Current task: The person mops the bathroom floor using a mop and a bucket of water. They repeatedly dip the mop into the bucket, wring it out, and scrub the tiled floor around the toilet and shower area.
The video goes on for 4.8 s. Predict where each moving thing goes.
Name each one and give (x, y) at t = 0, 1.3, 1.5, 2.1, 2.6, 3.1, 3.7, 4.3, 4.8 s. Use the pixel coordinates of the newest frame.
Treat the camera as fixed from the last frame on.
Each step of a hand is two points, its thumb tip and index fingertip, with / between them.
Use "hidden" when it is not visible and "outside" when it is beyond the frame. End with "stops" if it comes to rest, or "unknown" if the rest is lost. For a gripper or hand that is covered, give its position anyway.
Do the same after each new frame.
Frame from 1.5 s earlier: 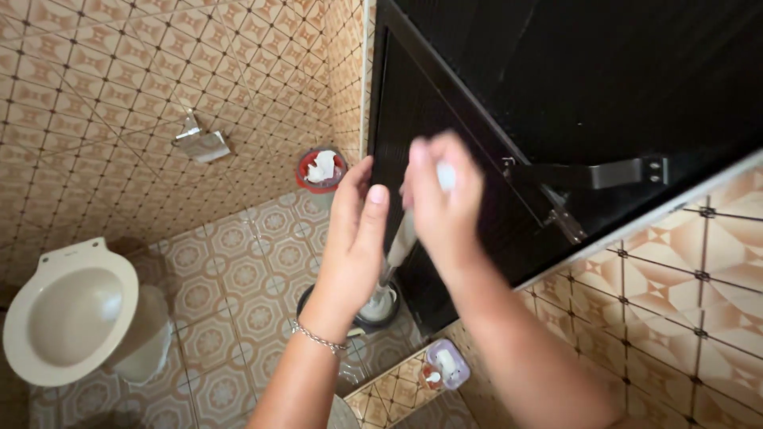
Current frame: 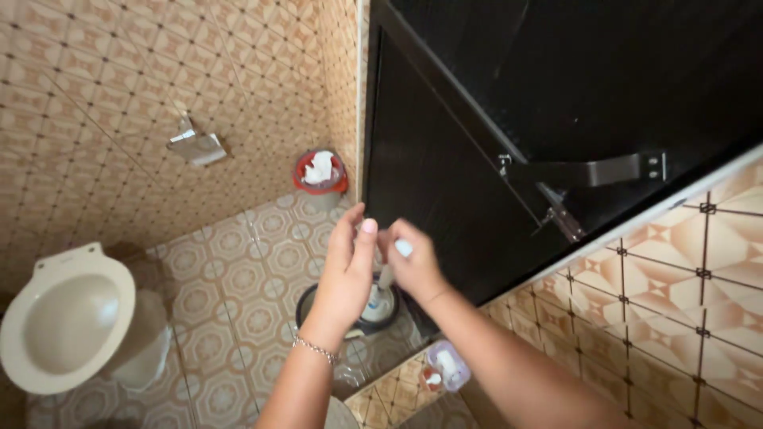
spin mop with white and steel handle and green head: (385, 278) (382, 252) (371, 256) (384, 262) (377, 274) (375, 247) (373, 275) (375, 257) (385, 268)
left hand: (369, 223)/(362, 205) (357, 195)/(359, 175) (354, 208)/(355, 192) (347, 214)/(350, 195) (358, 234)/(362, 222) (344, 196)/(342, 173) (349, 234)/(352, 220) (350, 209)/(351, 190) (370, 226)/(369, 208)
right hand: (381, 232)/(388, 245) (422, 122)/(420, 154) (389, 174)/(391, 194) (417, 115)/(422, 151) (379, 231)/(381, 247) (409, 96)/(415, 126) (367, 252)/(370, 262) (402, 173)/(399, 188) (377, 225)/(382, 236)

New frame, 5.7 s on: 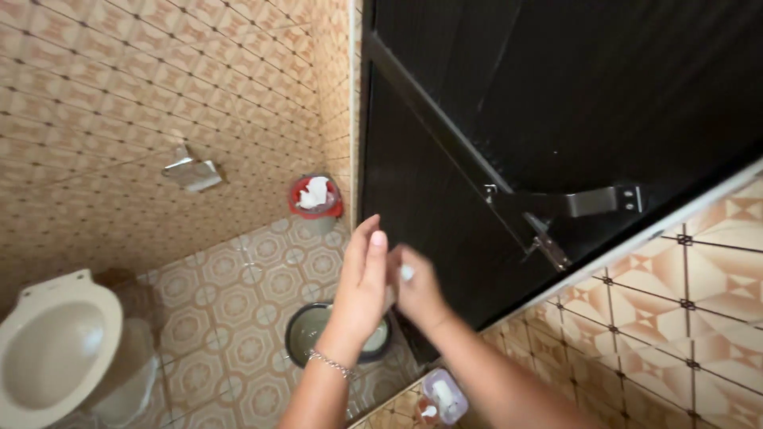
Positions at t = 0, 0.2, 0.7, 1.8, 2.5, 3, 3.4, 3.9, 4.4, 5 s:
spin mop with white and steel handle and green head: (390, 296) (391, 283) (378, 301) (386, 319) (368, 290) (382, 315) (369, 291) (370, 319) (365, 308) (365, 269)
left hand: (378, 234)/(377, 215) (370, 226)/(369, 206) (360, 236)/(361, 219) (350, 247)/(354, 231) (337, 229)/(348, 210) (365, 237)/(369, 224) (354, 232)/(361, 213) (345, 256)/(351, 245) (370, 296)/(364, 257) (393, 255)/(369, 213)
right hand: (388, 260)/(388, 267) (431, 143)/(429, 169) (388, 260)/(385, 271) (388, 286)/(389, 299) (407, 205)/(402, 225) (387, 268)/(388, 283) (421, 175)/(411, 202) (371, 290)/(373, 298) (354, 202)/(360, 222) (411, 249)/(439, 154)

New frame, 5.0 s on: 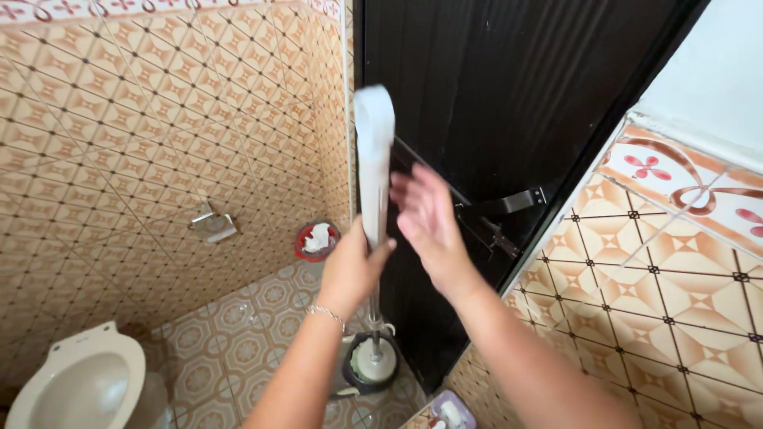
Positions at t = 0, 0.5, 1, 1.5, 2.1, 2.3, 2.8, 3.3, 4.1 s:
spin mop with white and steel handle and green head: (374, 256) (374, 249) (347, 213) (329, 222) (216, 377) outside outside hidden hidden
left hand: (393, 243)/(374, 218) (385, 197)/(356, 175) (374, 335)/(337, 292) (334, 342)/(318, 327) outside outside outside outside outside
right hand: (403, 221)/(415, 168) (359, 282)/(359, 267) (322, 248)/(328, 243) (289, 246)/(303, 260) (62, 302)/(85, 224) outside unknown

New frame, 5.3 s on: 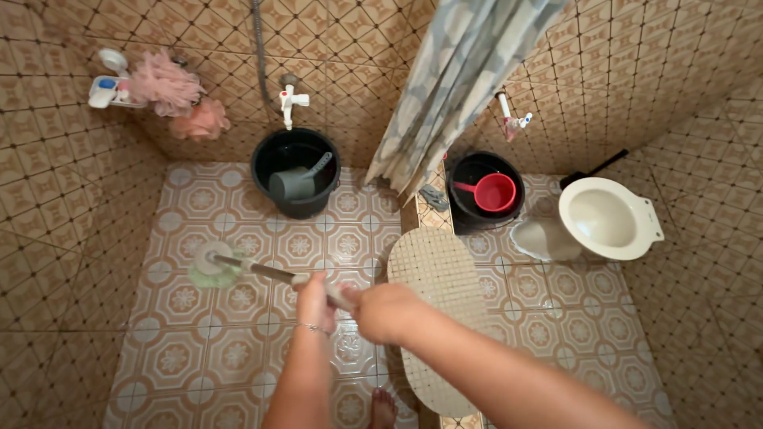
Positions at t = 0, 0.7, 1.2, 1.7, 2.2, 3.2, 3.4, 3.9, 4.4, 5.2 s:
spin mop with white and steel handle and green head: (284, 276) (259, 241) (253, 226) (270, 226) (225, 206) (301, 232) (331, 247) (299, 265) (319, 295) (328, 298)
left hand: (320, 272)/(319, 274) (307, 257)/(307, 261) (282, 231)/(280, 227) (278, 244)/(274, 234) (268, 242)/(266, 220) (317, 264)/(308, 235) (366, 256)/(347, 218) (345, 298)/(317, 262) (339, 313)/(312, 278) (423, 276)/(408, 257)
right hand: (358, 314)/(348, 290) (317, 296)/(306, 283) (328, 267)/(295, 244) (345, 255)/(334, 240) (275, 252)/(266, 228) (386, 261)/(348, 239) (444, 253)/(393, 241) (381, 300)/(342, 280) (439, 277)/(384, 272) (446, 286)/(409, 268)

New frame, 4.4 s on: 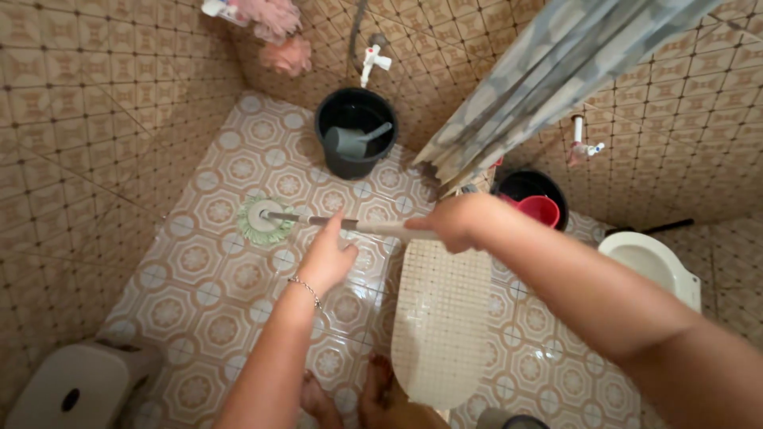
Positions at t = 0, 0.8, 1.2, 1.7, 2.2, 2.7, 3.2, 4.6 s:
spin mop with white and steel handle and green head: (346, 224) (353, 229) (276, 218) (342, 230) (268, 246) (253, 256) (354, 215) (414, 229)
left hand: (357, 248)/(344, 210) (444, 244)/(436, 222) (348, 225)/(345, 210) (432, 224)/(430, 209) (348, 240)/(348, 231) (340, 237)/(339, 224) (434, 217)/(437, 200) (424, 303)/(437, 299)
right hand: (460, 243)/(410, 226) (465, 250)/(436, 224) (354, 236)/(333, 221) (461, 226)/(424, 213) (370, 243)/(336, 236) (362, 236)/(326, 228) (463, 221)/(428, 207) (406, 318)/(412, 320)

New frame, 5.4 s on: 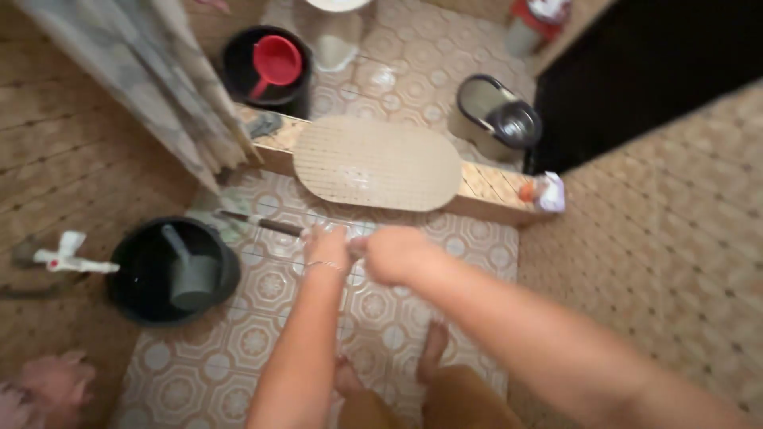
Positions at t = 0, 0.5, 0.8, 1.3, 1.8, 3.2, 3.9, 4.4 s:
spin mop with white and steel handle and green head: (292, 230) (413, 254) (356, 245) (586, 319) (574, 326) outside outside (487, 356)
left hand: (355, 248)/(342, 231) (484, 286)/(483, 279) (396, 280)/(391, 265) (637, 390)/(639, 368) (571, 404)/(582, 384) outside outside (442, 403)/(451, 409)
right hand: (379, 265)/(349, 246) (527, 314)/(497, 283) (433, 303)/(406, 286) outside/(690, 392) outside/(621, 395) outside outside outside/(447, 419)

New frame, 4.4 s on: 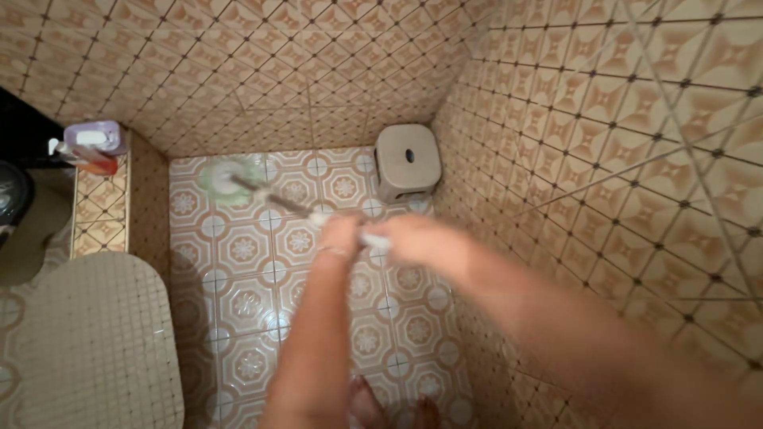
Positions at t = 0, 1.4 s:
spin mop with white and steel handle and green head: (303, 212) (410, 318)
left hand: (362, 237)/(364, 227) (451, 281)/(443, 273)
right hand: (387, 259)/(367, 245) (576, 284)/(508, 283)

